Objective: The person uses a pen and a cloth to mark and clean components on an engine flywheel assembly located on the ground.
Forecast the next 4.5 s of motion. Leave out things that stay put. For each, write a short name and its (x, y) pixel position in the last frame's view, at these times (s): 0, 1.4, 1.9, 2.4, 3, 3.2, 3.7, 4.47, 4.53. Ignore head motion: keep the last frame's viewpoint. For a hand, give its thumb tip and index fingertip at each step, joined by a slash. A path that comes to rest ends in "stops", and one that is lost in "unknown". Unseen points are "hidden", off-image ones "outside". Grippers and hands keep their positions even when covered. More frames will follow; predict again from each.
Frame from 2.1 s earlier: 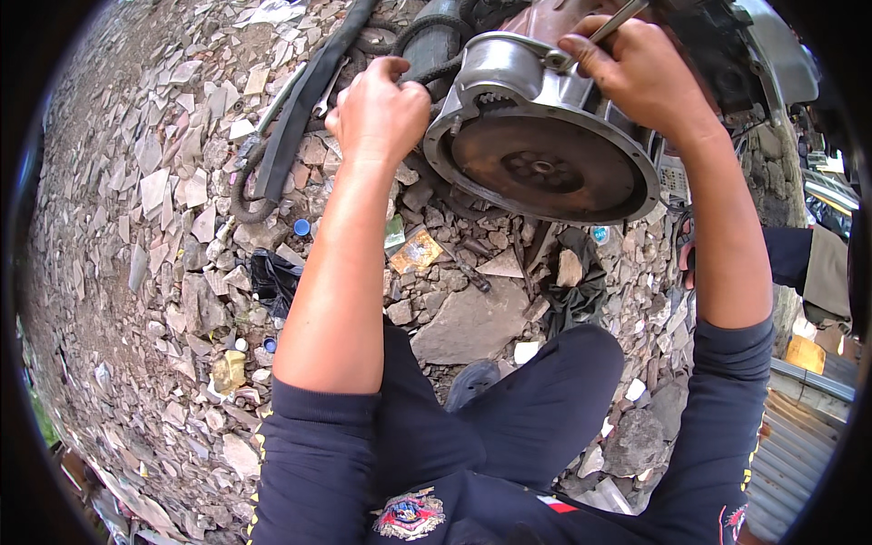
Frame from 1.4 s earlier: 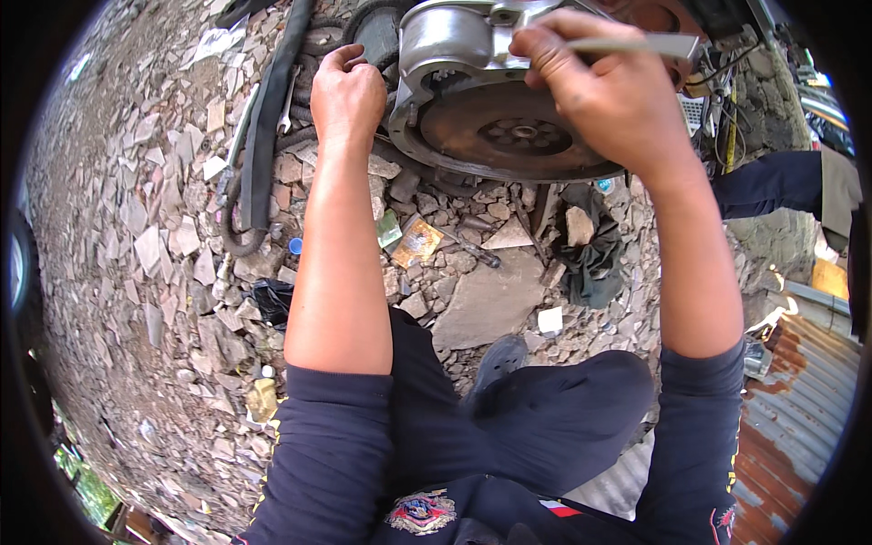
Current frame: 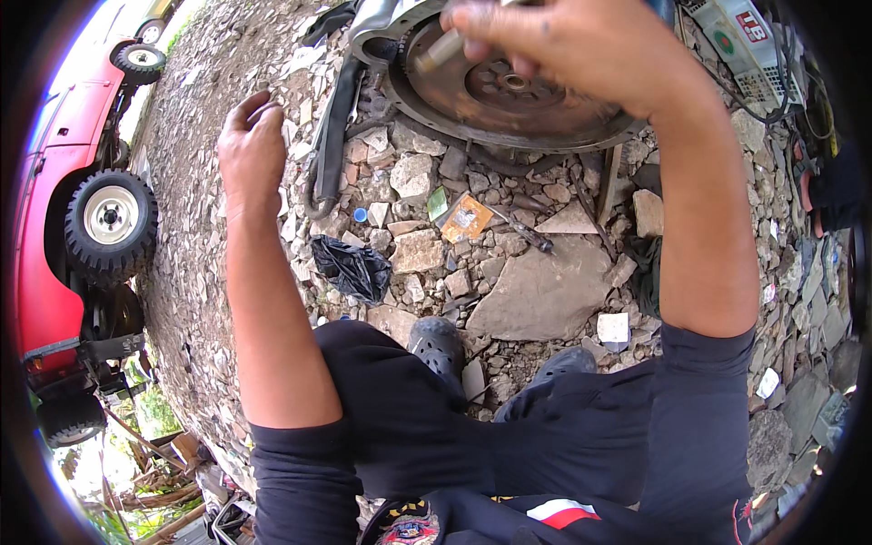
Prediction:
thin pen-like brush: (470, 27) (419, 55) (427, 68) (422, 55) (426, 62) (428, 57) (424, 58) (444, 62) (450, 65)
left hand: (275, 107)/(266, 96) (313, 91)/(313, 82) (315, 91)/(312, 82) (321, 89)/(318, 80) (323, 91)/(321, 82) (325, 86)/(323, 77) (320, 88)/(321, 76) (313, 92)/(315, 82) (312, 92)/(314, 82)
right hand: (473, 17)/(476, 31) (402, 55)/(405, 52) (412, 50)/(397, 57) (404, 42)/(399, 52) (401, 46)/(388, 53) (407, 41)/(397, 48) (406, 58)/(404, 57) (440, 52)/(430, 56) (454, 56)/(442, 60)

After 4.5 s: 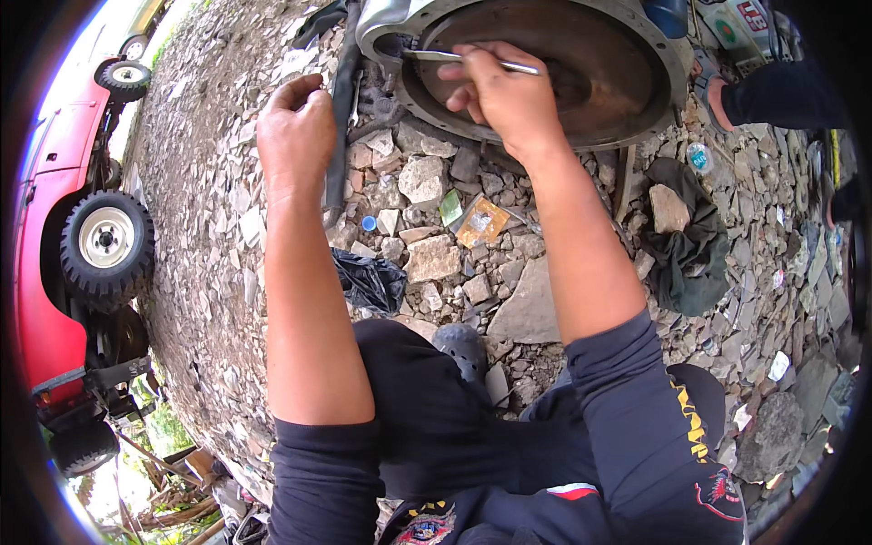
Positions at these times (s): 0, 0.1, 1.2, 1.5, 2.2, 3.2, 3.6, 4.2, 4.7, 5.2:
thin pen-like brush: (466, 59) (472, 62) (652, 195) (671, 218) (654, 172) (574, 182) (544, 179) (523, 188) (560, 156) (538, 151)
left hand: (318, 96)/(318, 84) (317, 95)/(317, 84) (350, 90)/(350, 77) (339, 99)/(339, 88) (359, 114)/(355, 100) (437, 171)/(444, 169) (397, 145)/(392, 138) (397, 120)/(383, 104) (402, 121)/(390, 102) (406, 121)/(395, 101)
right hand: (463, 48)/(449, 52) (476, 52)/(462, 56) (652, 202)/(649, 192) (662, 214)/(662, 205) (652, 178)/(652, 162) (574, 169)/(575, 161) (545, 168)/(548, 161) (520, 179)/(520, 172) (551, 142)/(554, 137) (526, 136)/(533, 133)

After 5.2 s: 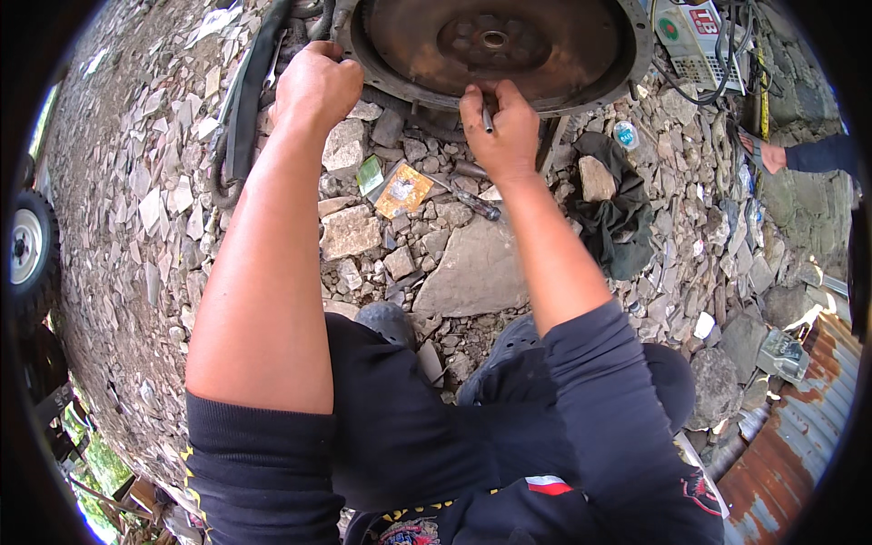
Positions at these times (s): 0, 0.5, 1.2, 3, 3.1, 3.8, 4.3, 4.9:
thin pen-like brush: (486, 110) (503, 64) (485, 87) (496, 124) (494, 125) (565, 65) (554, 59) (567, 57)
left hand: (344, 69)/(332, 50) (299, 61)/(293, 49) (293, 58)/(286, 49) (322, 59)/(318, 52) (325, 59)/(320, 51) (334, 54)/(326, 44) (301, 56)/(307, 48) (292, 58)/(284, 57)
right hand: (476, 93)/(481, 92) (474, 60)/(472, 43) (474, 84)/(467, 70) (504, 108)/(507, 94) (498, 109)/(500, 94) (546, 64)/(549, 56) (533, 63)/(536, 60) (541, 56)/(543, 53)

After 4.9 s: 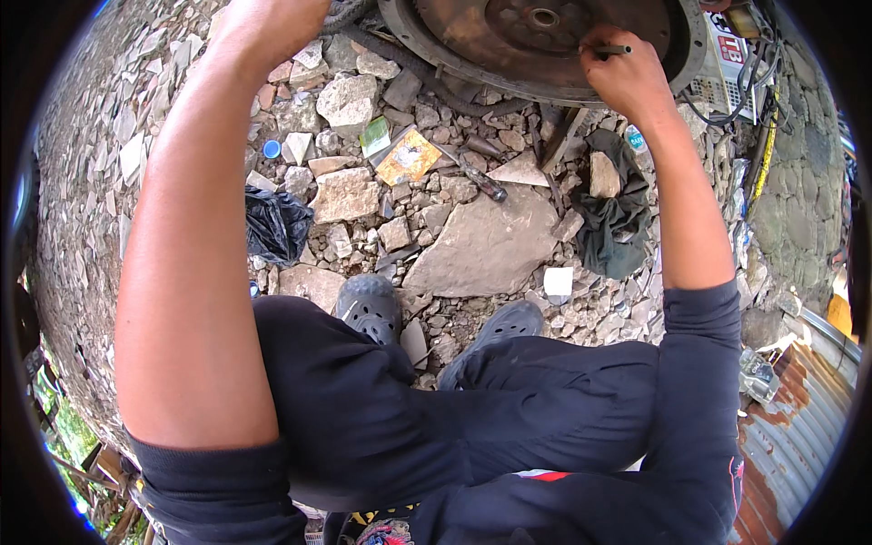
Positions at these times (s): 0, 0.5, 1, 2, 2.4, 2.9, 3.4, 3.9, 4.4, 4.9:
thin pen-like brush: (608, 50) (600, 72) (502, 58) (512, 67) (519, 59) (505, 57) (515, 92) (556, 85) (573, 38) (585, 19)
left hand: outside (308, 0)/outside (285, 12)/(277, 6) (299, 4)/(293, 3) (298, 2)/outside (305, 3)/(297, 0) (315, 3)/outside (330, 1)/outside stops
right hand: (582, 43)/(583, 41) (570, 45)/(562, 30) (495, 61)/(489, 39) (508, 54)/(495, 21) (515, 48)/(502, 11) (504, 54)/(497, 21) (516, 80)/(503, 47) (536, 61)/(534, 30) (549, 24)/(545, 14) outside/(565, 3)

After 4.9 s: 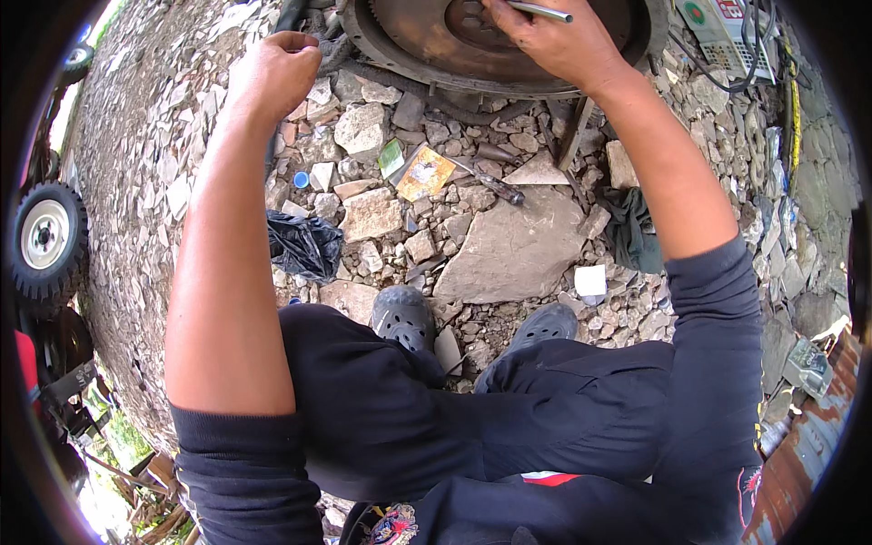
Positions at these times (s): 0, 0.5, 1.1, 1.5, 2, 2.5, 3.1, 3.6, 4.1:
thin pen-like brush: (529, 8) outside (515, 60) (531, 44) (499, 72) (501, 97) (519, 106) (526, 80) (524, 83)
left hand: (312, 52)/(308, 45) (295, 58)/(293, 51) (307, 57)/(305, 49) (314, 44)/(313, 38) (311, 53)/(308, 46) (312, 50)/(313, 42) (301, 51)/(300, 42) (291, 55)/(291, 49) (302, 54)/(301, 46)
right hand: outside outside (514, 53)/(518, 43) (518, 47)/(513, 32) (504, 68)/(506, 57) (510, 73)/(513, 65) (521, 85)/(513, 70) (529, 77)/(531, 68) (520, 80)/(512, 66)

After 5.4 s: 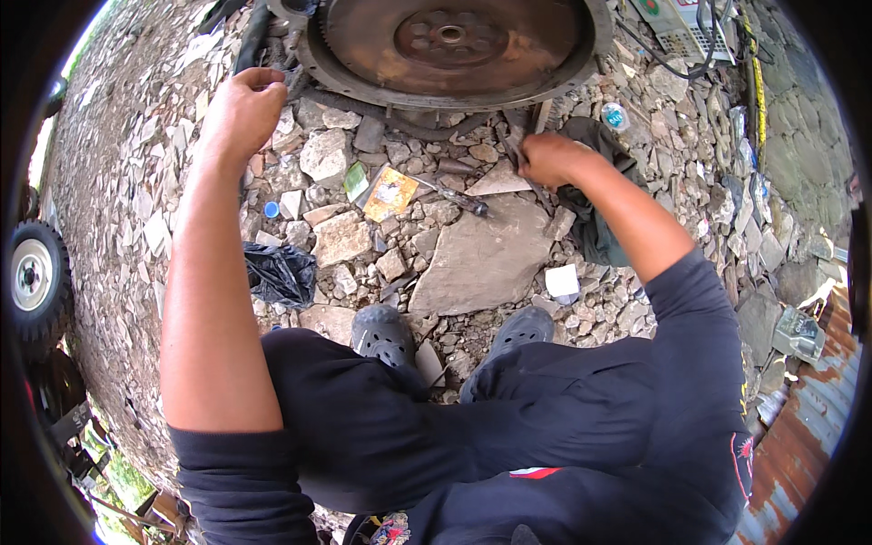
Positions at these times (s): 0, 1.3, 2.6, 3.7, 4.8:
thin pen-like brush: (520, 157) (511, 198) stops
dark green cloth: (602, 221) (634, 207) (439, 64) (448, 108) (456, 109)
left hand: (280, 85)/(278, 76) (296, 85)/(295, 80) (254, 110)/(255, 100) (293, 92)/(293, 85) (296, 81)/(293, 73)
right hand: (522, 165)/(533, 165) (692, 157)/(673, 151) (421, 21)/(428, 12) (450, 90)/(435, 65) (456, 93)/(455, 63)

